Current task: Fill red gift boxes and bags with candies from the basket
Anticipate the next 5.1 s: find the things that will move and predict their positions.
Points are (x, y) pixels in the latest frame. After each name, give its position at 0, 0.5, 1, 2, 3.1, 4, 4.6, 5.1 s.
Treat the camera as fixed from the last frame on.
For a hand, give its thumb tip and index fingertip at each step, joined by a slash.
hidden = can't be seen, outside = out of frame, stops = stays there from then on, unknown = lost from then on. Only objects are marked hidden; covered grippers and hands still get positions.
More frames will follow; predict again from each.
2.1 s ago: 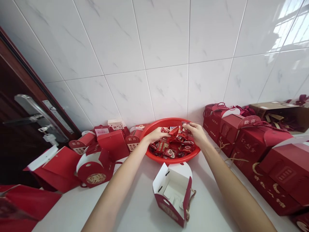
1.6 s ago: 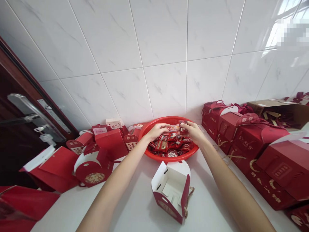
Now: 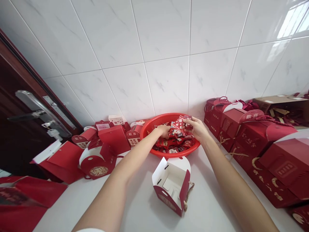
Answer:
small red gift box with twine handles: (172, 186) (172, 186) (172, 186) (172, 186) (172, 186) (170, 192) (168, 194) (168, 196)
bunch of red wrapped candies: (181, 123) (179, 125) (179, 127) (182, 126) (179, 130) (164, 161) (167, 195) hidden
left hand: (170, 140)/(173, 131) (168, 127)/(170, 125) (159, 122)/(161, 126) (173, 141)/(173, 141) (168, 141)/(171, 139) (154, 213)/(167, 167) (154, 214)/(167, 167) (154, 231)/(162, 200)
right hand: (181, 120)/(184, 119) (179, 124)/(183, 123) (181, 123)/(183, 122) (181, 121)/(185, 121) (178, 127)/(179, 125) (161, 159)/(166, 160) (175, 188)/(173, 180) (178, 181)/(182, 169)

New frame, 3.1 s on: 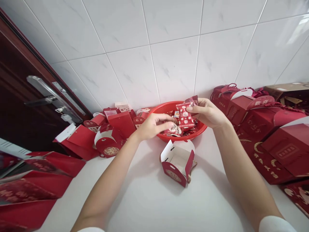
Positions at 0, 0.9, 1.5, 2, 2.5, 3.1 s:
small red gift box with twine handles: (178, 164) (175, 168) (173, 169) (172, 171) stops
bunch of red wrapped candies: (186, 114) (172, 140) (173, 169) hidden hidden hidden
left hand: (175, 124)/(177, 123) (163, 181)/(173, 148) (163, 182)/(173, 148) (164, 192)/(169, 172) (168, 170)/(171, 155) (169, 173)/(169, 157)
right hand: (185, 110)/(186, 109) (169, 138)/(174, 139) (181, 163)/(179, 157) (183, 159)/(186, 150) (181, 167)/(185, 170) (189, 176)/(188, 176)

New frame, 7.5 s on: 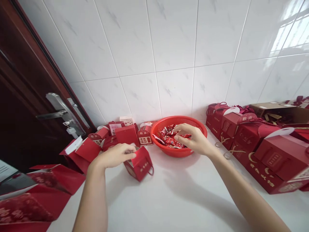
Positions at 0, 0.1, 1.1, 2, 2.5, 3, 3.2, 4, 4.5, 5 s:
small red gift box with red cord handles: (139, 163) (164, 173) (187, 177) (187, 179) (182, 168) stops
left hand: (138, 154)/(133, 159) (156, 157)/(150, 164) (177, 183)/(187, 196) (193, 188)/(181, 170) (181, 151)/(181, 146) (178, 156)/(178, 141) (175, 157)/(177, 145) (179, 119)/(183, 114) (166, 133)/(168, 132) (187, 125)/(185, 125)
right hand: (175, 137)/(174, 135) (174, 143)/(172, 140) (190, 178)/(193, 175) (193, 178)/(198, 170) (193, 133)/(193, 135) (188, 152)/(180, 133) (187, 152)/(179, 135) (180, 128)/(181, 122) (183, 128)/(183, 124) (188, 117)/(188, 122)

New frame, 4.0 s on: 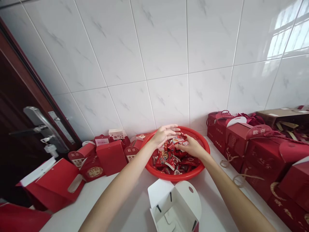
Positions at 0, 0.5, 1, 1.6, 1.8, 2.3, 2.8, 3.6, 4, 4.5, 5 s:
bunch of pink and red wrapped candies: (179, 142) (179, 144) (179, 142) (180, 145) (187, 142) (189, 143) (188, 143) (189, 143) (188, 144) (187, 143) (185, 143)
left hand: (173, 133)/(179, 127) (160, 149)/(161, 148) (181, 142)/(180, 141) (182, 148)/(179, 150) (172, 135)/(174, 137) (167, 149)/(166, 140) unknown
right hand: (175, 145)/(177, 135) (179, 143)/(180, 139) (183, 132)/(184, 138) (179, 136)/(179, 140) (185, 131)/(185, 134) (185, 132)/(186, 134) (183, 134)/(185, 135) (183, 134)/(184, 135) (183, 134)/(184, 136) (182, 135)/(182, 135) (180, 139)/(181, 135)

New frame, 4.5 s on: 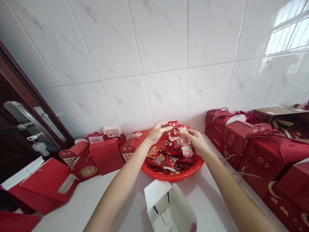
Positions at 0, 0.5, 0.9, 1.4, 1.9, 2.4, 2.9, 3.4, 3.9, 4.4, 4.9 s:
bunch of pink and red wrapped candies: (185, 141) (184, 141) (185, 140) (187, 139) (188, 139) (185, 139) (183, 136) (184, 138) (187, 137) (183, 140) (185, 156)
left hand: (174, 128)/(173, 129) (176, 132)/(174, 134) (176, 137)/(179, 136) (174, 148)/(179, 147) (180, 159)/(180, 156) (177, 155)/(181, 146) (182, 146)/(182, 146) (176, 144)/(179, 142) (173, 155)/(176, 140) (173, 142)/(169, 128) (158, 152)/(160, 146)
right hand: (180, 133)/(181, 133) (178, 138)/(179, 133) (179, 137)/(182, 132) (183, 133)/(184, 131) (185, 130)/(186, 130) (185, 129)/(184, 130) (182, 131)/(182, 131) (182, 130)/(183, 132) (183, 131)/(185, 131) (179, 134)/(179, 135) (180, 154)/(179, 150)

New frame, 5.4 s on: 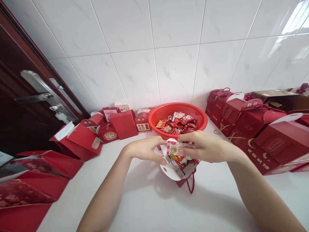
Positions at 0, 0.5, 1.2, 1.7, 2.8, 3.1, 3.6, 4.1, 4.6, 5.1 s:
small red gift box with red cord handles: (179, 163) (180, 167) (179, 167) (181, 165) (186, 165) (188, 163) (186, 163) (185, 161) stops
bunch of pink and red wrapped candies: (175, 151) (175, 145) (178, 162) (180, 164) hidden hidden hidden hidden hidden hidden
right hand: (179, 151)/(189, 154) (175, 145)/(178, 143) (183, 149)/(173, 149) unknown

